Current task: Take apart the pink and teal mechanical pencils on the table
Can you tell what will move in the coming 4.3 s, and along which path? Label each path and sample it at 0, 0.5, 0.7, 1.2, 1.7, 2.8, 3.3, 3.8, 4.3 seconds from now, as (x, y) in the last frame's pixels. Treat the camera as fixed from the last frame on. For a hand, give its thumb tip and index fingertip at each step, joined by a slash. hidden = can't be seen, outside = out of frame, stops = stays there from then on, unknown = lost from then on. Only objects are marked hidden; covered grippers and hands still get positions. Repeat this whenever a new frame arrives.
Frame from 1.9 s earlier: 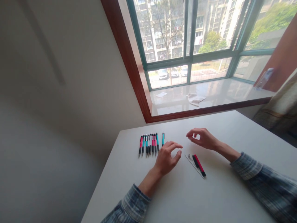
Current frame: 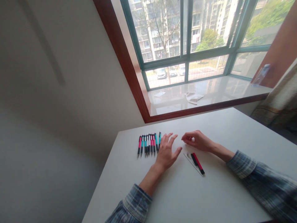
black pen grip section: (194, 160) (194, 160) (194, 160) (194, 160) (194, 160) (176, 143) (176, 146) stops
small metal pen tip: (188, 154) (188, 154) (188, 154) (188, 154) (188, 154) (188, 154) (184, 145) stops
left hand: (181, 148)/(179, 136) (180, 147)/(178, 136) (179, 146)/(180, 140) (175, 146)/(179, 145) (174, 144)/(178, 145) (178, 147)/(177, 145) (177, 147)/(178, 146) (178, 148)/(179, 147) (179, 148)/(180, 147)
right hand: (185, 140)/(183, 142) (186, 138)/(183, 139) (187, 138)/(184, 139) (195, 166)/(181, 143) (199, 164)/(182, 149) (187, 150)/(184, 146) (186, 146)/(184, 146) (185, 146)/(184, 144) (184, 144)/(185, 149)

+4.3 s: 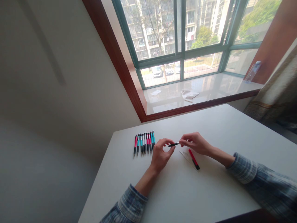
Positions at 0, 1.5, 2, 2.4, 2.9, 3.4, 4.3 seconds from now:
pink pen barrel: (194, 159) (194, 159) (194, 159) (192, 158) (191, 155) (183, 150) (179, 148)
small metal pen tip: (179, 143) (180, 145) (178, 147) (174, 147) (172, 148) (172, 150) hidden
left hand: (174, 146)/(175, 145) (175, 147)/(176, 146) (177, 145)/(175, 141) (173, 143)/(172, 140) (173, 142)/(173, 139) (173, 143)/(174, 140) (179, 148)/(180, 146)
right hand: (180, 142)/(181, 146) (180, 145)/(183, 149) (179, 149)/(180, 150) (199, 172)/(178, 145) (193, 158)/(184, 152) (187, 151)/(186, 151) (180, 145)/(179, 140)

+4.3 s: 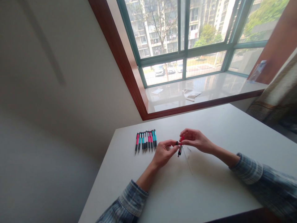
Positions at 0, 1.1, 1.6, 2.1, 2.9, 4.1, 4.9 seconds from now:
pink pen barrel: (181, 147) (176, 142) (178, 143) (174, 140) (170, 138) (177, 143) (179, 142)
black pen grip section: (177, 143) (174, 141) (175, 143) (172, 139) (168, 136) (173, 144) (175, 143)
thin white ink refill: (188, 161) (188, 161) (188, 161) (188, 161) (179, 138) (186, 133) (186, 136)
left hand: (180, 147)/(182, 145) (178, 143)/(177, 142) (178, 145)/(178, 143) (176, 141)/(175, 140) (171, 139)/(170, 136) (177, 146)/(176, 144) (178, 145)/(179, 143)
right hand: (182, 143)/(181, 139) (188, 156)/(189, 157) (185, 136)/(185, 136) (184, 143)/(183, 143) (186, 135)/(185, 137) (191, 128)/(191, 123) (183, 142)/(183, 138)

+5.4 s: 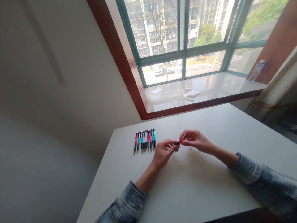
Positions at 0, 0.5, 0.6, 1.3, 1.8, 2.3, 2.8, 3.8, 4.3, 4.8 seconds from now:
black pen grip section: (176, 144) (177, 144) (176, 144) (172, 141) (172, 140) (175, 145) (176, 145) (178, 144) (182, 135) (191, 125)
thin white ink refill: (184, 136) (183, 136) (183, 136) (175, 130) (175, 130) (183, 135) (183, 135) (186, 135) (185, 138) (182, 134)
small metal pen tip: hidden hidden hidden hidden hidden hidden hidden hidden (177, 138) (187, 131)
small metal spring: (190, 148) (190, 148) (190, 148) (188, 147) (186, 141) (187, 129) (185, 132) (187, 133) (186, 132) (184, 132)
right hand: (182, 143)/(181, 141) (183, 140)/(183, 140) (183, 140)/(183, 141) (189, 147)/(191, 145) (188, 144)/(188, 145) (189, 128)/(188, 124) (188, 132)/(186, 125) (180, 146)/(179, 145) (186, 134)/(186, 134) (192, 122)/(187, 122)

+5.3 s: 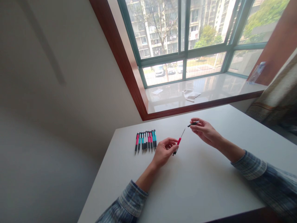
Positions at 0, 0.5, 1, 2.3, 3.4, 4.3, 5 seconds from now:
black pen grip section: (193, 125) (190, 123) (188, 128) (184, 135) stops
small metal pen tip: (198, 123) (195, 119) (191, 123) hidden (189, 131) stops
right hand: (191, 127)/(191, 121) (191, 125)/(188, 121) (189, 130)/(185, 124) (186, 134)/(185, 134) (185, 137)/(183, 135) stops

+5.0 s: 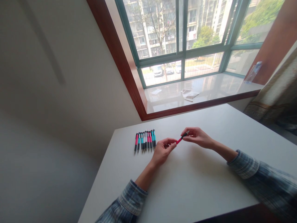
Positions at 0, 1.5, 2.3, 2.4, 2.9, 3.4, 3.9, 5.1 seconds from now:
pink pen barrel: (178, 141) (179, 143) (177, 142) (174, 142) (156, 140) hidden hidden hidden
bunch of pink, teal and white pens: (145, 141) (145, 141) (145, 141) (145, 141) (145, 141) (137, 140) (138, 140) (173, 127)
left hand: (178, 144)/(178, 143) (178, 145)/(178, 143) (149, 130)/(147, 128) (142, 129)/(141, 127) (133, 129)/(135, 128) (126, 132)/(130, 128) (126, 132)/(129, 128) (138, 131)/(142, 132)
right hand: (183, 138)/(182, 137) (183, 142)/(182, 143) (180, 146)/(186, 147) (180, 145)/(183, 146) (153, 138)/(156, 135) (135, 144)/(146, 129) (137, 143)/(144, 129) (165, 126)/(169, 129)

